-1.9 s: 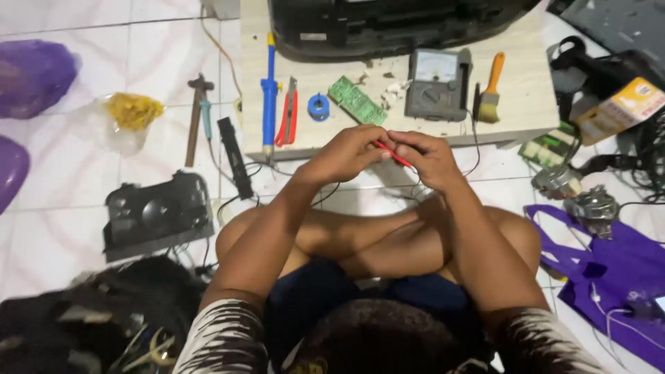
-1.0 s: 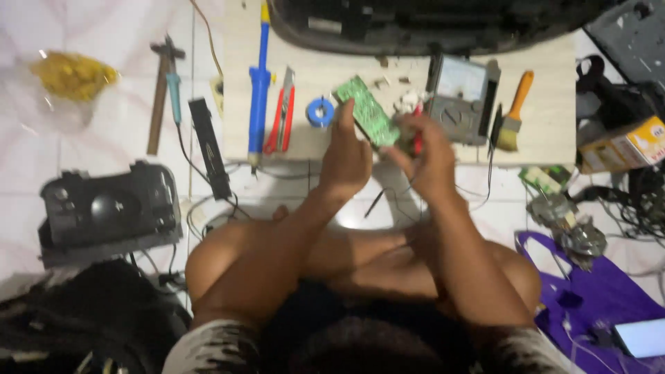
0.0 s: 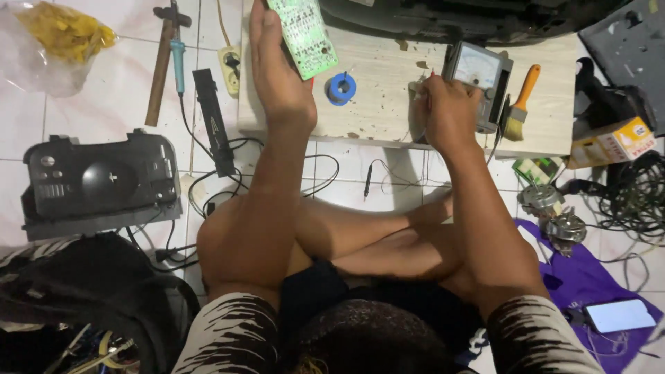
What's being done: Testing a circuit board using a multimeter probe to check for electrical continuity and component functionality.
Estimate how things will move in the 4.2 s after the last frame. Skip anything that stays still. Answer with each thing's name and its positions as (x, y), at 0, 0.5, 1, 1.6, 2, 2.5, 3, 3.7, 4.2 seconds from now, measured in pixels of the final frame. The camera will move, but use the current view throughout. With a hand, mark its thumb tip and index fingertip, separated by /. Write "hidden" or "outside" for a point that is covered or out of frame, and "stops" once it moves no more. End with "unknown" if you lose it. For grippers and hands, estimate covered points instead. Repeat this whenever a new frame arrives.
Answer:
green circuit board: (302, 29) (293, 35) (290, 36) (315, 50) (316, 53) (291, 32) (294, 42) outside (438, 66)
red multimeter probe: (431, 79) (388, 96) (376, 96) (368, 140) (369, 152) (357, 140) (378, 121) (411, 91) (517, 147)
crumpled white rag: (418, 90) (382, 90) (370, 92) (360, 133) (359, 141) (344, 132) (418, 100) (387, 73) (387, 73)
left hand: (269, 20)/outside (245, 18)/(246, 13) (239, 14)/outside (269, 31)/(262, 31) (268, 30)/(267, 20) (243, 8)/outside (243, 12)/outside (318, 15)/outside (431, 70)/(438, 17)
right hand: (419, 103)/(423, 96) (388, 104)/(382, 103) (377, 103)/(366, 94) (371, 137)/(358, 126) (378, 147)/(361, 135) (370, 141)/(349, 130) (417, 94)/(410, 97) (406, 105)/(407, 86) (495, 126)/(504, 114)

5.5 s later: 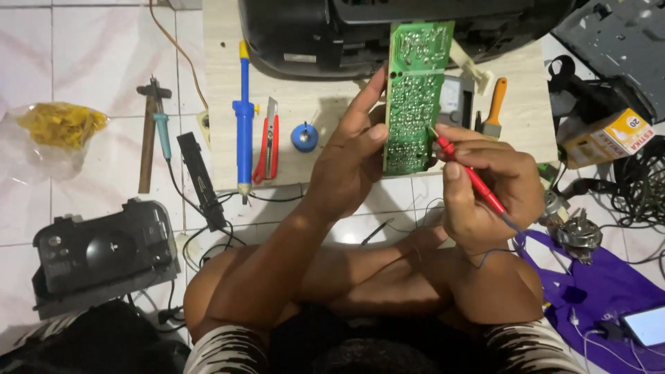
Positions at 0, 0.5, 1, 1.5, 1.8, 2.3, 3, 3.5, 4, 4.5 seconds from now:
green circuit board: (415, 98) (416, 101) (411, 102) (411, 103) (413, 106) (413, 106) (419, 108) (425, 113) stops
red multimeter probe: (473, 177) (466, 180) (460, 178) (461, 178) (463, 178) (463, 176) (485, 173) (489, 168) (486, 167) (492, 164)
left hand: (385, 127)/(387, 71) (384, 135)/(385, 77) (383, 137)/(383, 82) (384, 137)/(384, 83) (385, 140)/(386, 86) (385, 140)/(385, 85) (389, 140)/(392, 84) (395, 145)/(398, 90) (392, 143)/(396, 92) (394, 140)/(399, 86)
right hand: (454, 159)/(462, 161) (449, 163)/(458, 164) (444, 158)/(450, 165) (446, 157)/(452, 167) (446, 155)/(453, 167) (446, 156)/(454, 168) (467, 159)/(479, 158) (469, 153)/(480, 155) (469, 152)/(478, 153) (473, 149)/(483, 152)

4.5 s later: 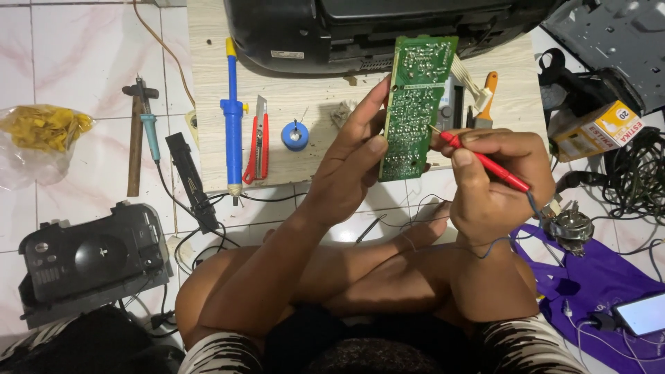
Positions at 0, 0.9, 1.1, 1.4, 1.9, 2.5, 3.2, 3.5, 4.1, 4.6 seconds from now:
green circuit board: (414, 108) (414, 107) (414, 107) (417, 109) (419, 111) (410, 102) (404, 99) (403, 99) (409, 101) (409, 102)
red multimeter probe: (484, 161) (471, 167) (470, 166) (475, 161) (476, 160) (464, 166) (447, 163) (447, 162) (454, 158) (459, 163)
left hand: (385, 138)/(389, 82) (385, 138)/(387, 83) (384, 138)/(387, 82) (387, 141)/(393, 85) (388, 141)/(396, 86) (383, 134)/(381, 78) stops
right hand: (464, 145)/(474, 148) (451, 149)/(461, 153) (449, 149)/(458, 153) (452, 148)/(463, 147) (455, 145)/(464, 145) (442, 150)/(452, 152) (428, 146)/(435, 148) (427, 144)/(433, 148) (435, 140)/(441, 141) (439, 148)/(447, 149)

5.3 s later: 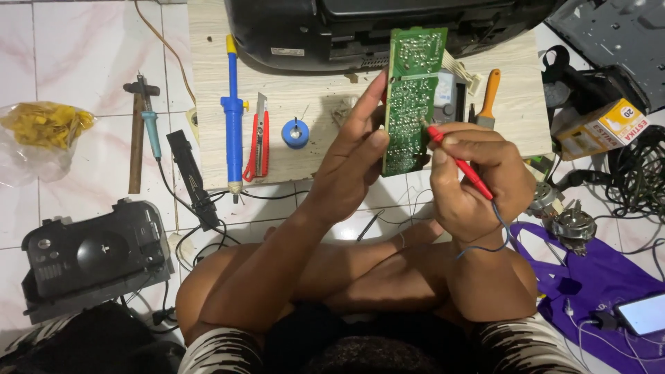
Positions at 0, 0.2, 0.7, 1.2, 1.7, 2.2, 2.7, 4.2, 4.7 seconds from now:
red multimeter probe: (460, 163) (459, 164) (456, 164) (454, 166) (452, 166) (450, 162) (441, 162) (453, 166) (455, 161)
right hand: (440, 147)/(449, 155) (437, 146)/(447, 153) (435, 148)/(447, 154) (433, 149)/(445, 155) (430, 148)/(439, 154) (431, 144)/(440, 151) (424, 142)/(434, 149) (431, 148)/(440, 156) (435, 147)/(440, 144)

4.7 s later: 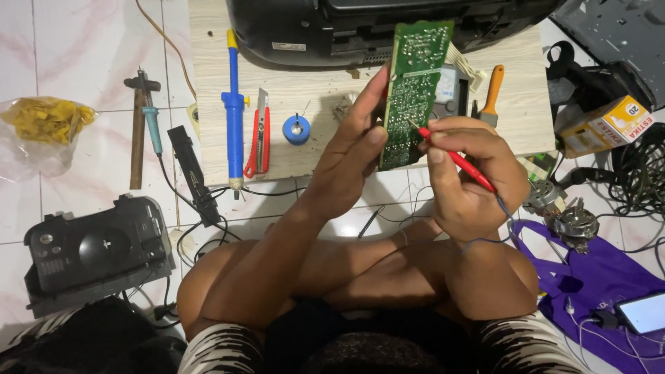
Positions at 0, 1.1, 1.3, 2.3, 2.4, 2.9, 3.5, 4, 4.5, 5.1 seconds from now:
green circuit board: (414, 96) (420, 104) (424, 106) (425, 106) (422, 105) (427, 107) (427, 106) (423, 104) (418, 100) (408, 93)
red multimeter probe: (457, 159) (475, 155) (472, 157) (480, 150) (470, 156) (467, 156) (475, 153) (467, 157) (459, 162) (434, 161)
left hand: (383, 131)/(387, 73) (388, 132)/(399, 77) (389, 133)/(400, 78) (392, 136)/(399, 80) (390, 133)/(397, 77) (395, 137)/(404, 82) (395, 136)/(402, 82) (393, 134)/(401, 76) (390, 134)/(393, 77) (385, 130)/(381, 72)
right hand: (437, 145)/(442, 142) (450, 141)/(453, 141) (448, 142)/(452, 140) (454, 136)/(458, 135) (448, 139)/(451, 138) (445, 142)/(448, 137) (449, 140)/(452, 136) (445, 141)/(448, 139) (440, 145)/(441, 141) (419, 140)/(421, 138)

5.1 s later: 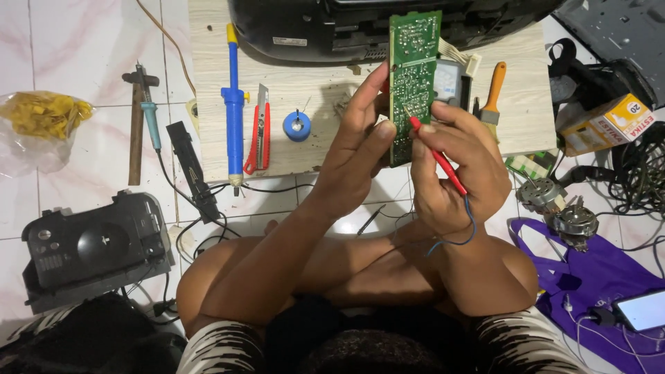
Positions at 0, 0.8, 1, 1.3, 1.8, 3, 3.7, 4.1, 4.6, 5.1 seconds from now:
green circuit board: (412, 88) (408, 88) (409, 87) (409, 87) (413, 89) (412, 88) (421, 94) (421, 95) (410, 87) (399, 77)
red multimeter probe: (439, 157) (439, 156) (437, 154) (438, 154) (444, 154) (438, 156) (461, 147) (461, 145) (481, 150) (460, 175)
left hand: (389, 125)/(386, 67) (387, 123)/(382, 68) (388, 124)/(382, 67) (389, 125)/(384, 68) (391, 126)/(386, 68) (390, 125)/(384, 66) (395, 130)/(397, 73) (396, 130)/(398, 73) (387, 118)/(385, 61) (376, 118)/(369, 49)
right hand: (423, 136)/(426, 134) (423, 137)/(424, 135) (421, 136)/(425, 134) (423, 136)/(423, 134) (425, 137)/(428, 132) (419, 141)/(422, 134) (440, 135)/(443, 129) (440, 133)/(442, 128) (462, 135)/(467, 132) (441, 157)/(447, 155)

